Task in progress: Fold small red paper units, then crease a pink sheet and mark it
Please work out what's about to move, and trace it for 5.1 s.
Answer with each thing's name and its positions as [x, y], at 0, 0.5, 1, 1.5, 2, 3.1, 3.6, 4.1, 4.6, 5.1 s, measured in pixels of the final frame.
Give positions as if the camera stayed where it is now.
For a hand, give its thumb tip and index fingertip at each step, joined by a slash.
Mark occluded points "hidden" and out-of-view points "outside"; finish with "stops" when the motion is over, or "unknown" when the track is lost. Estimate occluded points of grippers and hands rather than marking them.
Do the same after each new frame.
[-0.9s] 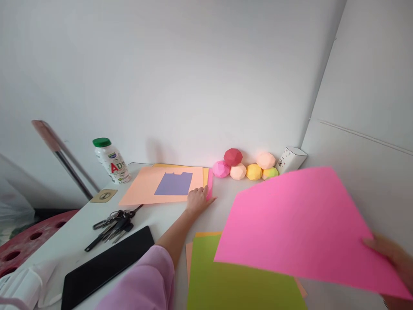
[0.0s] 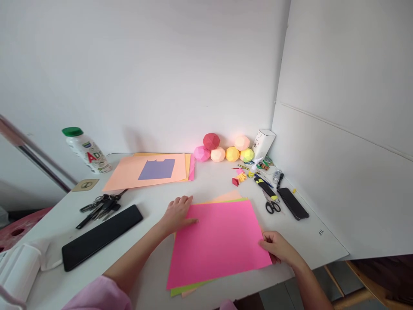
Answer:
pink paper sheet: [219, 242] [215, 240] [213, 241] [213, 240] [211, 222] [178, 187] [154, 163] [158, 163] [190, 185] [230, 240]
stack of green, orange and peach paper sheets: [188, 288] [188, 288] [188, 288] [256, 228] [217, 212] [218, 223] [211, 204] [184, 175] [160, 178] [160, 178]
left hand: [197, 218]/[194, 200] [190, 239]/[176, 219] [190, 239]/[177, 218] [186, 235]/[175, 215] [176, 224]/[175, 213] [153, 208]/[155, 210] [130, 210]/[127, 210] [132, 208]/[128, 212] [160, 217]/[160, 219] [210, 268]/[213, 264]
right hand: [259, 243]/[267, 247] [246, 213]/[250, 213] [240, 208]/[247, 210] [246, 211]/[245, 197] [257, 204]/[256, 201] [244, 210]/[241, 203] [242, 205]/[240, 199] [194, 176]/[195, 170] [223, 203]/[225, 195] [246, 262]/[241, 247]

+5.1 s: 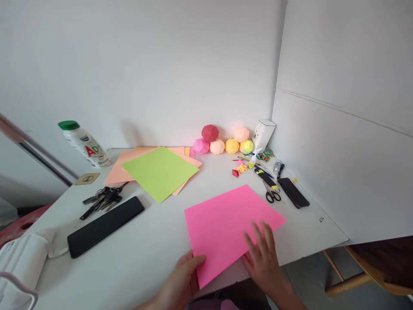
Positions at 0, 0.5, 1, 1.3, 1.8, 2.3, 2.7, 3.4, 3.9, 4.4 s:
pink paper sheet: [231, 227] [235, 226] [233, 227] [230, 226] [228, 218] stops
left hand: [211, 253]/[214, 250] [198, 256]/[200, 230] [197, 243]/[203, 231] [207, 251]/[216, 234] [204, 230]/[210, 218] [212, 242]/[213, 220] [213, 244]/[212, 220] [213, 250]/[210, 227] [215, 253]/[209, 226] [215, 255]/[209, 225]
right hand: [247, 248]/[242, 233] [246, 241]/[258, 252] [238, 225]/[231, 213] [237, 222]/[226, 214] [232, 206]/[225, 202] [234, 208]/[226, 206] [236, 205]/[228, 205] [235, 212]/[227, 206] [237, 215]/[230, 207] [237, 215]/[231, 208]

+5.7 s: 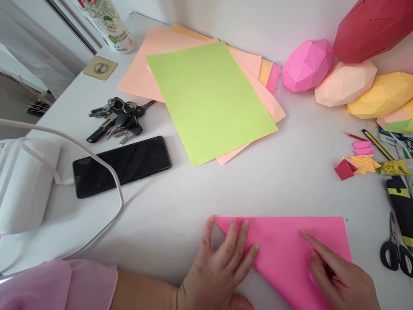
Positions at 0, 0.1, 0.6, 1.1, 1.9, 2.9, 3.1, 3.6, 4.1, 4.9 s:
pink paper sheet: [292, 256] [291, 255] [291, 255] [285, 258] [281, 260] [279, 260] [279, 260] [279, 259] [280, 258] [284, 258]
left hand: outside/[257, 245] outside/[258, 246] [258, 309]/[258, 245] [257, 308]/[254, 247] [250, 302]/[254, 246] [254, 302]/[248, 246] [255, 304]/[250, 247] [253, 304]/[243, 242] [242, 288]/[223, 229] outside/[244, 259]
right hand: [313, 258]/[302, 234] [313, 257]/[302, 234] [313, 257]/[302, 235] [321, 260]/[301, 230] [322, 262]/[304, 228] [314, 252]/[303, 229] [315, 251]/[303, 229] [314, 251]/[299, 230] [313, 247]/[299, 228] [313, 248]/[295, 227]

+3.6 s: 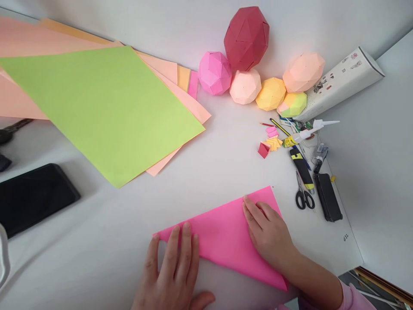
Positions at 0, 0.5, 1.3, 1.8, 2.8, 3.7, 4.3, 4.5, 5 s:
pink paper sheet: [231, 237] [232, 230] [232, 221] [230, 220] [225, 217] [233, 221] [234, 220] [236, 221] [238, 221]
left hand: [216, 288]/[198, 239] [207, 280]/[175, 237] outside/[203, 254] outside/[235, 284] outside/[280, 307] [191, 276]/[166, 232] [175, 251]/[161, 229] [163, 248]/[163, 226] [142, 247]/[164, 228]
right hand: [254, 218]/[243, 206] [253, 215]/[242, 204] [254, 215]/[242, 205] [252, 215]/[241, 207] [249, 216]/[240, 211] [253, 214]/[241, 210] [251, 212]/[240, 206] [249, 210]/[240, 203] [175, 256]/[173, 230]

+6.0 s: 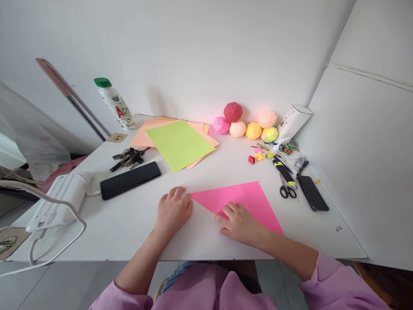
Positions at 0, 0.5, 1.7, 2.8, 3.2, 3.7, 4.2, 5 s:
pink paper sheet: [239, 210] [241, 211] [223, 212] stops
thin red pen refill: [255, 146] [255, 146] [255, 146] [248, 147] [244, 147] [230, 180] [217, 191] [221, 204]
left hand: [188, 200]/[190, 198] [198, 203]/[191, 198] [217, 198]/[222, 187] [217, 198]/[222, 187] [218, 197]/[222, 192] [210, 193]/[213, 187] [195, 204]/[186, 189] [199, 206]/[191, 187]
right hand: [219, 231]/[219, 218] [264, 252]/[258, 248] [258, 182]/[254, 181] [241, 146]/[243, 142] [250, 152]/[255, 157] [229, 188]/[223, 189] [221, 202]/[213, 194] [217, 227]/[221, 206]

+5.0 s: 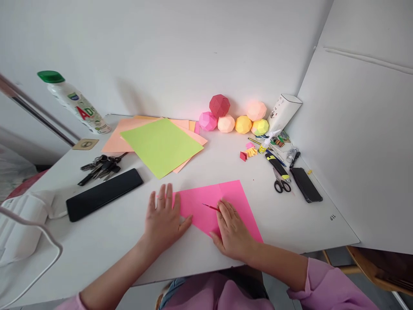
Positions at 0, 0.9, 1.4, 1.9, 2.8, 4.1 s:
thin red pen refill: [214, 208] [236, 167] [232, 171] [229, 175] [228, 175] [231, 168]
left hand: [190, 212]/[180, 192] [227, 219]/[220, 195] [226, 219]/[221, 194] stops
right hand: [211, 232]/[214, 209] [230, 182]/[228, 170] [228, 167]/[229, 178] [221, 179]/[228, 182] [220, 180]/[226, 183] [223, 171]/[230, 175]

